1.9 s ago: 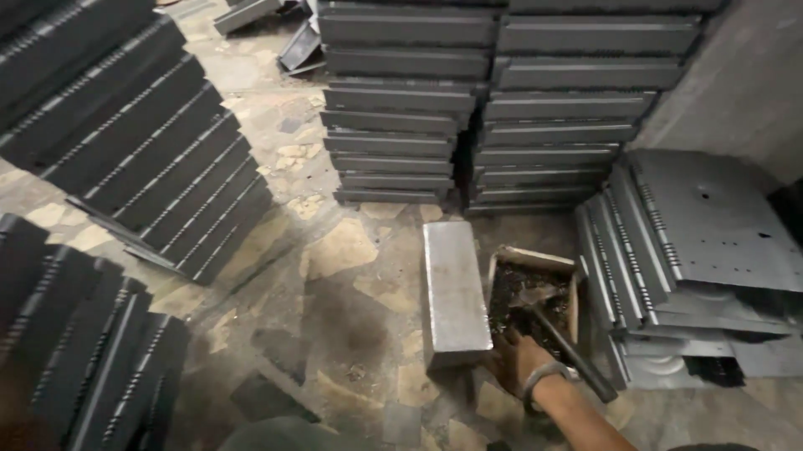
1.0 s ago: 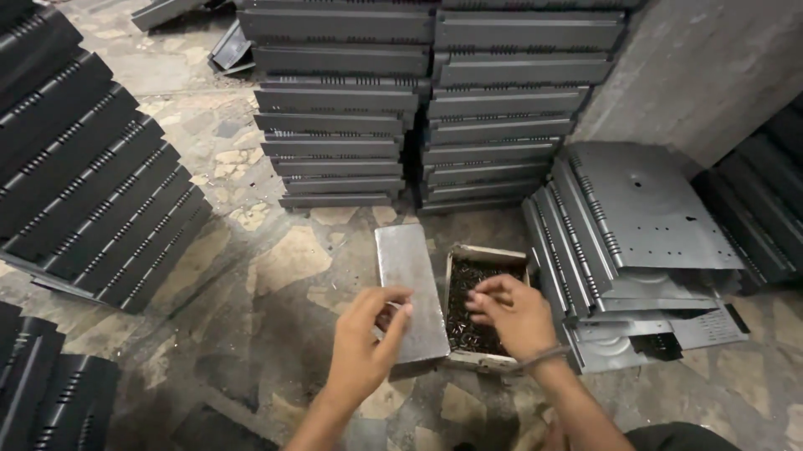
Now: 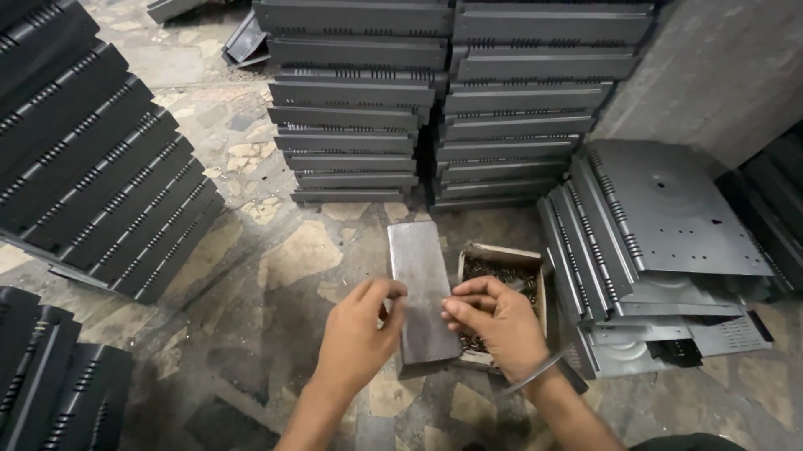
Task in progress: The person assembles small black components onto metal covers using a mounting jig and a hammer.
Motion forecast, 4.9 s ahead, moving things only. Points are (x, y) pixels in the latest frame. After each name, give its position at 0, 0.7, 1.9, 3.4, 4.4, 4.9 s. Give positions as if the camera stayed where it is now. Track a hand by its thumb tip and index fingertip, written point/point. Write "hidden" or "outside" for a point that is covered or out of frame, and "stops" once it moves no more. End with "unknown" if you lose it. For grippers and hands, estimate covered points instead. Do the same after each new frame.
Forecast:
gray perforated metal cover: (675, 208) (675, 208) (688, 197) (445, 267) stops
small black screw: (404, 294) (412, 300) (420, 301) hidden hidden hidden
left hand: (402, 304)/(401, 290) (410, 309)/(414, 296) (400, 306)/(388, 280) (406, 304)/(388, 285) (405, 304)/(380, 290) (400, 305)/(382, 290)
right hand: (454, 304)/(453, 293) (441, 303)/(439, 289) (734, 232)/(729, 231) (484, 329)/(481, 302) (482, 330)/(479, 315) (477, 328)/(475, 303)

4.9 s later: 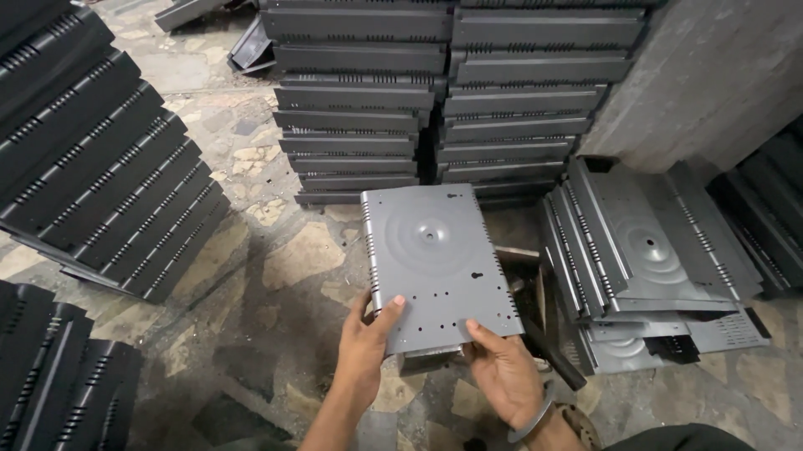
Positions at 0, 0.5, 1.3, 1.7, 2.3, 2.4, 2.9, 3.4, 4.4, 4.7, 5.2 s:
dark-handled hammer: (536, 341) (536, 341) (536, 341) (538, 342) (580, 249) (553, 269) (725, 263) (564, 257) (466, 324) (682, 248) (519, 285)
left hand: (399, 301)/(382, 288) (399, 298)/(381, 290) (398, 299)/(383, 290) (394, 299)/(383, 288) (380, 293)/(382, 289) (379, 293)/(380, 289) (381, 292)/(383, 284) (383, 288)/(385, 282) (374, 286)/(382, 281) (372, 287)/(382, 283) (384, 285)/(377, 281)
right hand: (474, 323)/(472, 300) (474, 323)/(474, 300) (472, 346)/(479, 372) (535, 320)/(537, 307) (569, 273)/(560, 271) (544, 304)/(534, 287) (652, 265)/(616, 225) (539, 318)/(548, 308) (487, 348)/(497, 341) (582, 291)/(551, 291) (524, 314)/(537, 335)

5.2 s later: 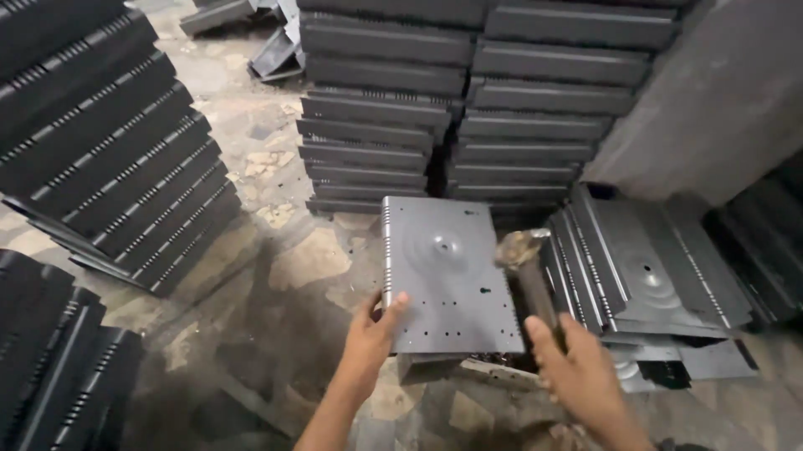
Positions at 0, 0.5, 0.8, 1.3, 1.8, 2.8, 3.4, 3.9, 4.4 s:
gray perforated metal cover: (449, 273) (401, 266) (400, 263) (402, 261) (401, 255) (400, 254) (400, 271) stops
dark-handled hammer: (537, 298) (545, 327) (543, 348) stops
small black screw: hidden hidden hidden hidden (493, 304) (450, 324) hidden hidden hidden
left hand: (397, 295)/(388, 291) (356, 289)/(346, 295) (357, 286)/(346, 291) (360, 283)/(352, 291) (360, 281)/(355, 285) (363, 280)/(357, 285) (367, 294)/(365, 302) (369, 292)/(362, 298) (369, 291)/(361, 297)
right hand: (530, 331)/(541, 353) (541, 339)/(542, 327) (479, 360)/(485, 354) (486, 345)/(487, 341) (511, 308)/(504, 303) (465, 342)/(451, 325) (477, 327)/(473, 322) stops

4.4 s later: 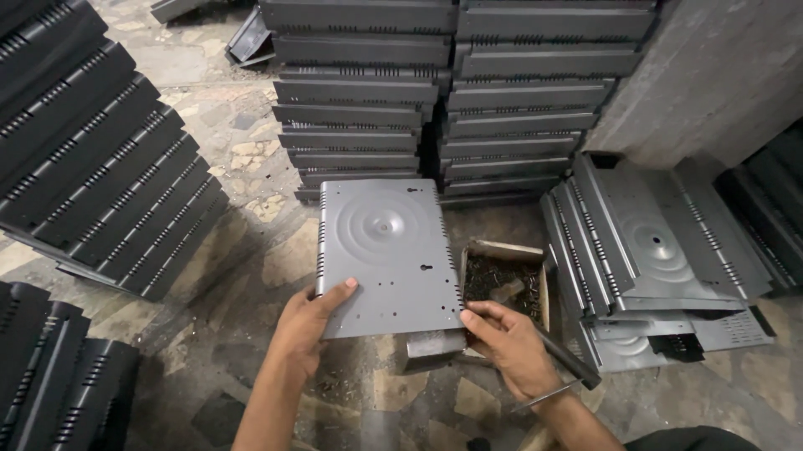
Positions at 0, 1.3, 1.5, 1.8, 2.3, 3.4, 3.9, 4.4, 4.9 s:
gray perforated metal cover: (388, 256) (387, 249) (385, 248) (386, 249) (387, 249) (390, 250) (360, 232) outside outside
dark-handled hammer: (546, 340) (532, 324) (536, 282) (497, 340) hidden (518, 305) (531, 308) (515, 317) (511, 313)
left hand: (352, 283)/(347, 287) (350, 285)/(343, 279) (348, 282)/(340, 276) (349, 280)/(339, 279) (350, 282)/(343, 279) (354, 282)/(352, 282) (308, 351)/(329, 341) outside unknown
right hand: (469, 315)/(461, 309) (522, 325)/(532, 322) (528, 286)/(520, 296) (512, 369)/(512, 379) (543, 372)/(542, 373) (521, 315)/(537, 316) (523, 320)/(531, 317) (508, 324)/(520, 316) (500, 337)/(513, 318)

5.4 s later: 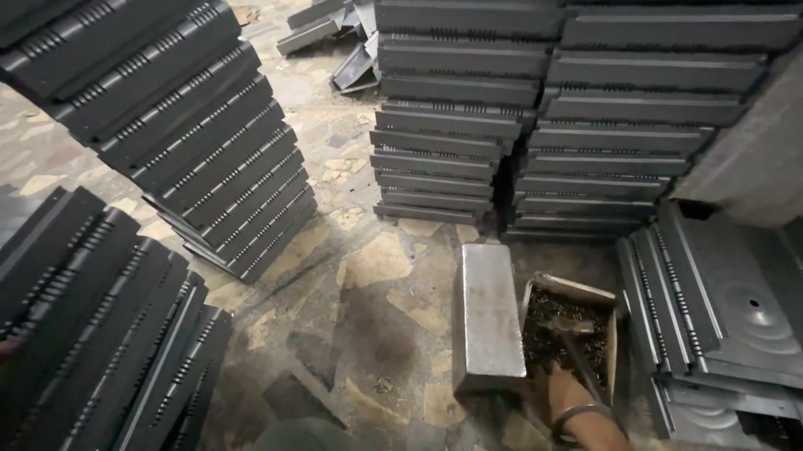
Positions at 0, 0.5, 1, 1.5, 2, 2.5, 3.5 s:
small black screw: hidden hidden hidden (538, 315) (528, 321) (492, 303) (487, 318)
small black screw: hidden hidden hidden hidden (542, 313) (543, 317) (515, 317)
left hand: (76, 323)/(45, 277) (477, 337)/(470, 299) (513, 342)/(513, 320) (549, 349)/(544, 328) (524, 326)/(523, 313) (493, 309)/(494, 305) (483, 326)/(476, 310)
right hand: (527, 389)/(526, 382) (537, 374)/(540, 364) (575, 356)/(567, 346) (558, 322)/(554, 312) (563, 324)/(559, 313) (556, 323)/(552, 314) (517, 325)/(517, 311)

